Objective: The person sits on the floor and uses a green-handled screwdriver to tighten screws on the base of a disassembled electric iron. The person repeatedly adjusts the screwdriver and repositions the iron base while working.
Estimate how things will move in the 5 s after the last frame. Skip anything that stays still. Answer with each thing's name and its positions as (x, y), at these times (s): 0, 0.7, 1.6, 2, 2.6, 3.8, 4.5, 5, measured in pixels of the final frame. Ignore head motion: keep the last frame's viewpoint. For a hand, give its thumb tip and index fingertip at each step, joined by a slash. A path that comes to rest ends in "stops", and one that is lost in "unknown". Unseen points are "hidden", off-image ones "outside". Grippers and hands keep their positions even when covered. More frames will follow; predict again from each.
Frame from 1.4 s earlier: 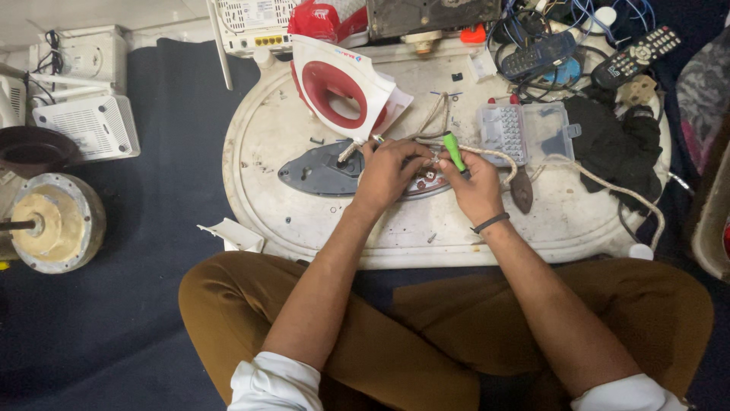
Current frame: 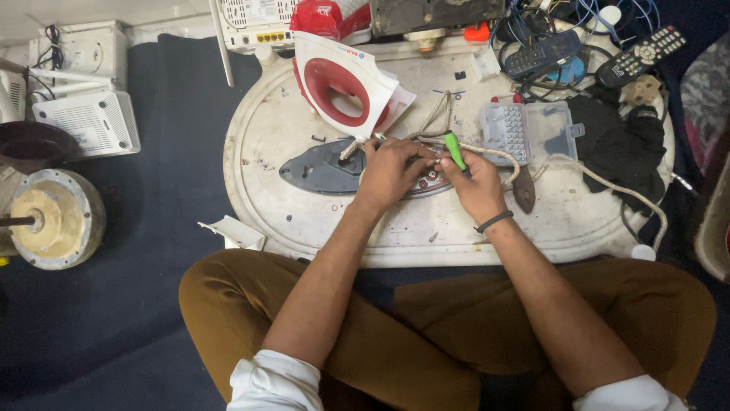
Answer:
right hand: (444, 161)/(440, 156) (443, 159)/(440, 164) (448, 160)/(440, 171) (447, 162)/(443, 171) (446, 162)/(440, 171) (444, 160)/(441, 175) (443, 160)/(443, 179) (446, 160)/(443, 170)

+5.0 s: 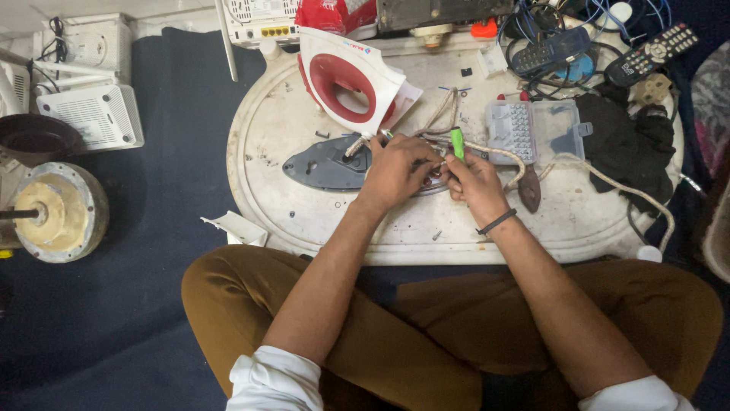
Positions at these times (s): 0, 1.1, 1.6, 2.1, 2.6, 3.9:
right hand: (450, 158)/(447, 168) (446, 161)/(446, 155) stops

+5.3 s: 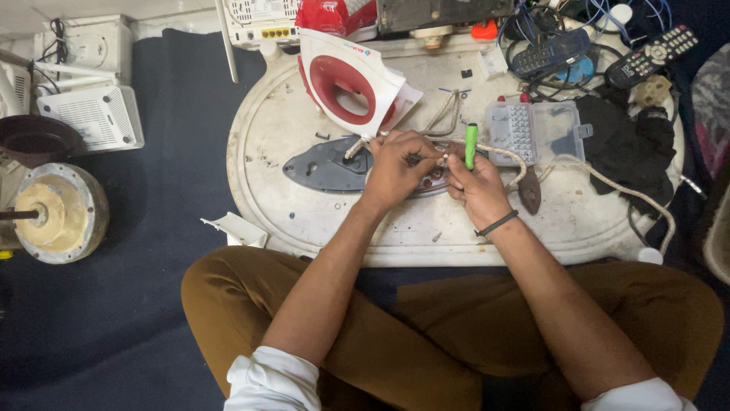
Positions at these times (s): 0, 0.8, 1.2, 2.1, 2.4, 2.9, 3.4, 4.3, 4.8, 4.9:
right hand: (453, 157)/(447, 155) (451, 158)/(446, 154) (449, 157)/(446, 153) (450, 157)/(446, 151) (451, 157)/(448, 158) (454, 155)/(452, 164) (452, 154)/(452, 165) (451, 154)/(448, 174) (453, 153)/(451, 173) (455, 153)/(452, 169)

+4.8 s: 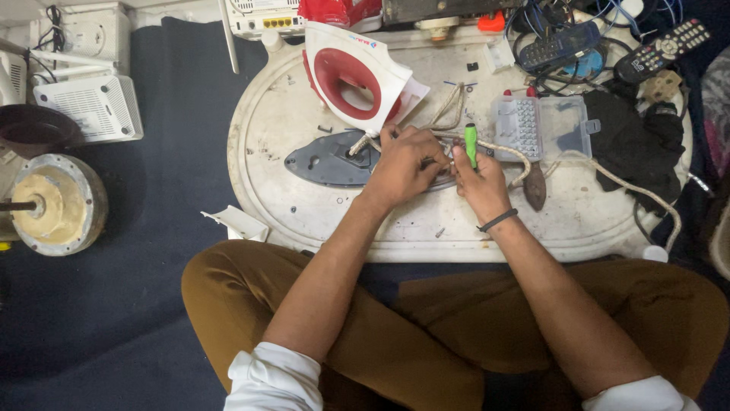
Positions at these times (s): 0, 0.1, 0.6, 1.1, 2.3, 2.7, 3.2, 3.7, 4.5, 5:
green-handled screwdriver: (471, 146) (472, 146) (477, 142) (472, 149) (459, 156) (451, 161) (452, 160) (451, 161) (444, 163) (458, 154)
grey iron base plate: (360, 161) (361, 161) (361, 163) (376, 170) (356, 165) stops
left hand: (439, 169)/(441, 167) (440, 169)/(442, 166) (443, 158)/(442, 153) (399, 133)/(401, 127) (417, 176)/(418, 172) (420, 176)/(420, 169) (421, 176)/(420, 171) (420, 173)/(418, 170) (422, 174)/(420, 171) (412, 186)/(415, 183)
right hand: (456, 150)/(454, 170) (458, 150)/(455, 166) (461, 148)/(455, 159) (454, 158)/(453, 153) (442, 170)/(445, 162) (436, 174)/(439, 164) (438, 174)/(443, 166) (438, 175)/(441, 166) (437, 175)/(446, 165) (447, 164)/(455, 158)

